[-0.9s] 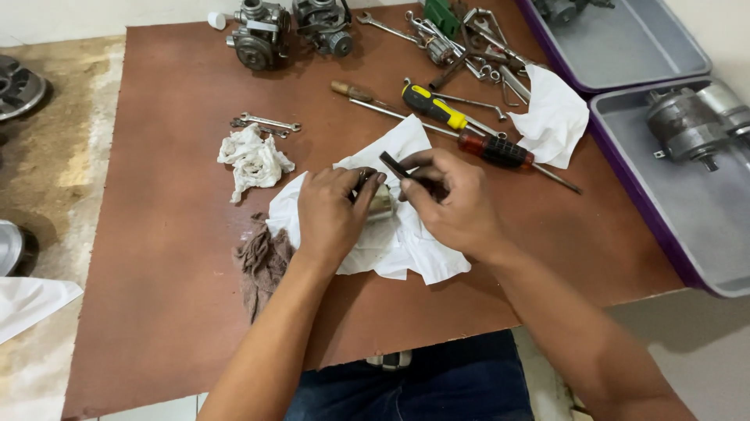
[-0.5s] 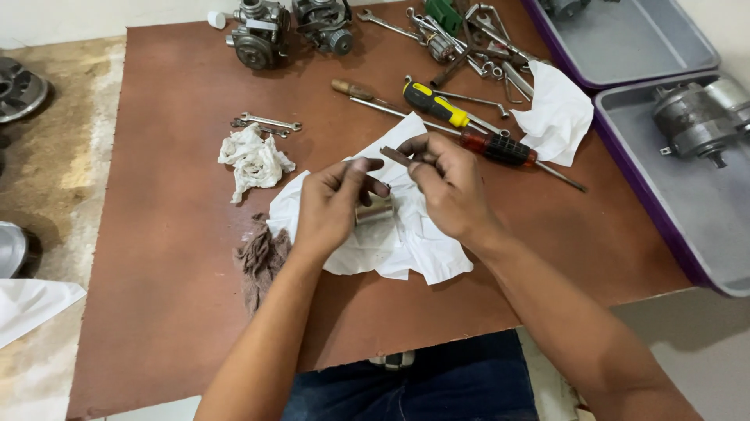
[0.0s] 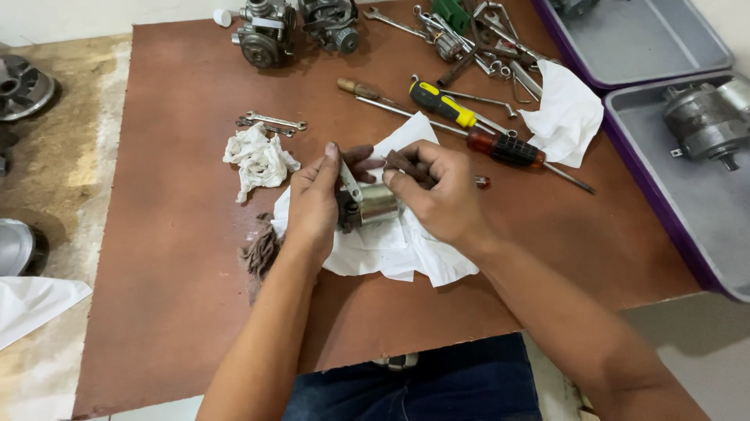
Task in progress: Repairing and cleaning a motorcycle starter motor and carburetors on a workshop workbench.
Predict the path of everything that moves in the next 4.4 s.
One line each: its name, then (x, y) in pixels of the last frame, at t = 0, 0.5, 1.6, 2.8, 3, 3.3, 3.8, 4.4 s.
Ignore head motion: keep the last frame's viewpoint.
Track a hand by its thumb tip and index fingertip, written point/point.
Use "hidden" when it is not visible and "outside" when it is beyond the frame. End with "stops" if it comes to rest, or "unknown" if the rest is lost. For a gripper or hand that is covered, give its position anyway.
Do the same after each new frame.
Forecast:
folded brown sandpaper strip: (402, 164) (402, 167) (404, 157) (401, 127) (393, 102) (405, 101) (404, 109) (407, 114)
small flat forked metal lever: (349, 180) (380, 160) (390, 181) (389, 131) (389, 122) (401, 117) (397, 128) (397, 125)
left hand: (331, 143)/(370, 152) (376, 169)/(390, 186) (385, 194)/(388, 171) (378, 169)/(378, 141) (376, 139)/(376, 144) (384, 133)/(384, 139) (383, 140)/(381, 147) (389, 135)/(380, 147)
right hand: (389, 177)/(387, 172) (387, 178)/(380, 174) (410, 175)/(402, 161) (411, 139)/(412, 141) (403, 116)/(404, 117) (416, 113)/(411, 122) (409, 123)/(409, 136) (411, 124)/(412, 138)

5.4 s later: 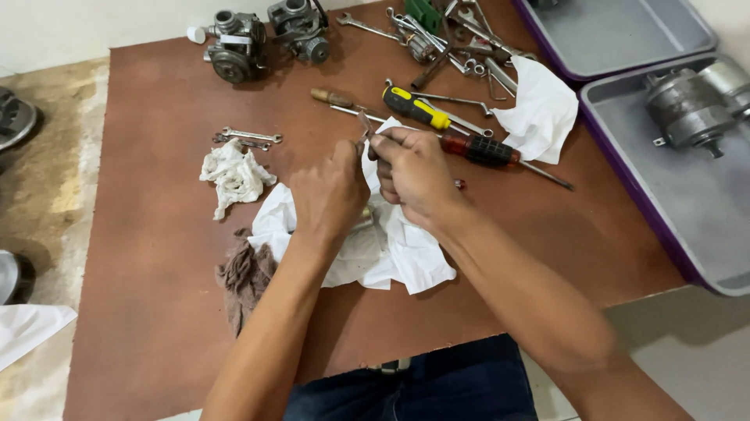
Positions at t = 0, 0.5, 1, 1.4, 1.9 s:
small flat forked metal lever: (362, 140) (361, 143) (362, 142) (362, 143) (347, 138)
right hand: (375, 139)/(375, 151) (373, 139)/(378, 155) (376, 141)/(380, 157) (377, 138)/(379, 155) (388, 139)/(390, 159)

